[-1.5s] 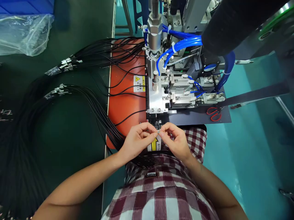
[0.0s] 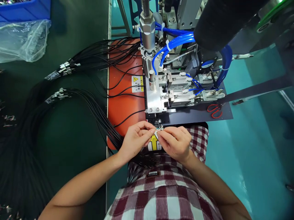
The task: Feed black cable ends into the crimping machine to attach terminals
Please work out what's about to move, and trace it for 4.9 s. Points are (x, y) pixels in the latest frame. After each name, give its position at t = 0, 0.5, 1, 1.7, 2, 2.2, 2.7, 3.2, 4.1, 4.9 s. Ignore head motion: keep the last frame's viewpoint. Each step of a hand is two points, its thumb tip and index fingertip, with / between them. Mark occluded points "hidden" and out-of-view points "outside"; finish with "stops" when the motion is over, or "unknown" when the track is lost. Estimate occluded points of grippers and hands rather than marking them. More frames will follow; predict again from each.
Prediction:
black cable: (156, 130) (157, 131) (156, 130) (155, 131) (155, 130) (155, 130) (155, 130) (156, 131) (159, 121) (159, 121)
left hand: (157, 129)/(155, 131) (159, 130)/(156, 132) (158, 130)/(155, 132) (157, 130)/(154, 132) (156, 129)/(154, 131) (157, 130)/(155, 132) (157, 130)/(155, 132) (157, 129)/(154, 131) (153, 126)/(158, 122) (152, 126)/(158, 121)
right hand: (160, 135)/(156, 134) (161, 131)/(160, 133) (159, 129)/(159, 133) (157, 130)/(158, 133) (157, 130)/(158, 133) (158, 130)/(159, 134) (158, 130)/(159, 133) (157, 131)/(160, 136) (161, 119)/(163, 123) (162, 120)/(163, 123)

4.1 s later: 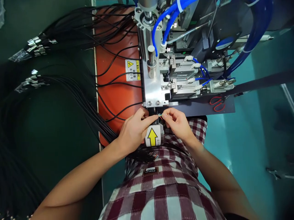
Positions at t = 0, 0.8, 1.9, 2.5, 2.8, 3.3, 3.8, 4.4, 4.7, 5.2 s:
black cable: (158, 116) (159, 116) (156, 116) (157, 116) (157, 116) (157, 116) (158, 114) (124, 99) stops
left hand: (152, 121)/(157, 117) (151, 121)/(158, 115) (151, 120)/(156, 117) (151, 120)/(155, 116) (151, 119)/(155, 117) (150, 120)/(155, 117) (150, 122)/(156, 115) (131, 131)/(142, 118) (132, 126)/(143, 114) (123, 142)/(126, 145)
right hand: (161, 113)/(163, 118) (162, 114)/(163, 117) (161, 113)/(161, 116) (162, 119)/(162, 122) (163, 116)/(163, 119) (161, 112)/(162, 117) (161, 113)/(163, 116) (172, 111)/(167, 114) (177, 119)/(175, 122) (186, 121)/(184, 124)

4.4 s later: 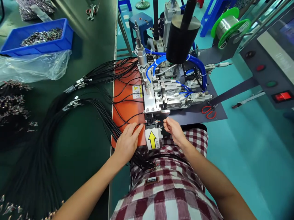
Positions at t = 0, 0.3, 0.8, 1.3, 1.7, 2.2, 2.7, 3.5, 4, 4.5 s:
black cable: hidden hidden hidden (146, 133) (158, 133) (159, 129) (156, 128) (158, 129) stops
left hand: (135, 134)/(144, 124) (136, 130)/(144, 121) (129, 143)/(131, 146) (131, 132)/(133, 132) (158, 136)/(162, 127) (157, 129)/(160, 123) (156, 128)/(159, 124) (158, 129)/(157, 132) stops
right hand: (166, 117)/(164, 121) (172, 125)/(171, 128) (177, 124)/(177, 128) (163, 136)/(162, 127) (159, 134)/(159, 132) (164, 127)/(162, 128) (158, 130)/(158, 131) (160, 129)/(162, 132) (162, 132)/(162, 135) (163, 129)/(163, 132)

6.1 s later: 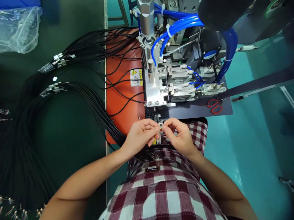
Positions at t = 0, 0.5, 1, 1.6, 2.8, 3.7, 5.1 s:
black cable: (161, 127) (160, 127) (160, 126) (158, 117) stops
left hand: (162, 127)/(160, 130) (161, 126)/(159, 131) (161, 126)/(159, 131) (151, 120)/(156, 117) stops
right hand: (163, 126)/(164, 130) (165, 124)/(164, 127) (162, 125)/(162, 129) (161, 113)/(163, 118) (162, 113)/(163, 117) (162, 113)/(163, 118) (160, 112)/(162, 118)

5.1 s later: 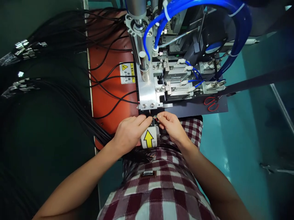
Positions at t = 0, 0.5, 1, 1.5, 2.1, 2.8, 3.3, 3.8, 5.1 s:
left hand: (147, 123)/(151, 118) (147, 122)/(150, 118) (145, 124)/(150, 118) (143, 127)/(151, 118) (145, 124)/(150, 118) (145, 126)/(151, 117) (146, 126)/(152, 118) (146, 126)/(152, 118) (135, 135)/(135, 121)
right hand: (155, 113)/(158, 120) (159, 113)/(159, 117) (158, 112)/(159, 118) (159, 120)/(159, 123) (159, 114)/(158, 118) (157, 112)/(157, 119) (158, 113)/(157, 120) (157, 116)/(157, 119) (157, 113)/(158, 118)

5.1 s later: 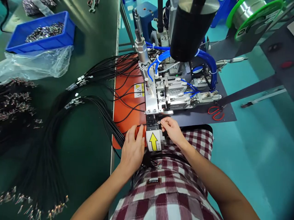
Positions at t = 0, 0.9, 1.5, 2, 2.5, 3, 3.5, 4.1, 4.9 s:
black cable: (155, 123) (140, 114) (130, 108) stops
black cable: hidden hidden (140, 135) (144, 132) (160, 136) (158, 136) (161, 134) (157, 132) (157, 133)
left hand: (142, 137)/(143, 125) (134, 122)/(141, 118) (129, 133)/(133, 131) (129, 138)/(131, 136) (159, 139)/(165, 138) (157, 140)/(161, 138) (161, 138)/(164, 134) (156, 133)/(159, 127) (157, 132)/(157, 133)
right hand: (160, 119)/(162, 124) (175, 124)/(173, 127) (168, 134)/(168, 132) (162, 144)/(163, 130) (175, 141)/(171, 131) (165, 131)/(163, 135) (167, 130)/(166, 135) (159, 132)/(159, 135) (159, 136)/(159, 139)

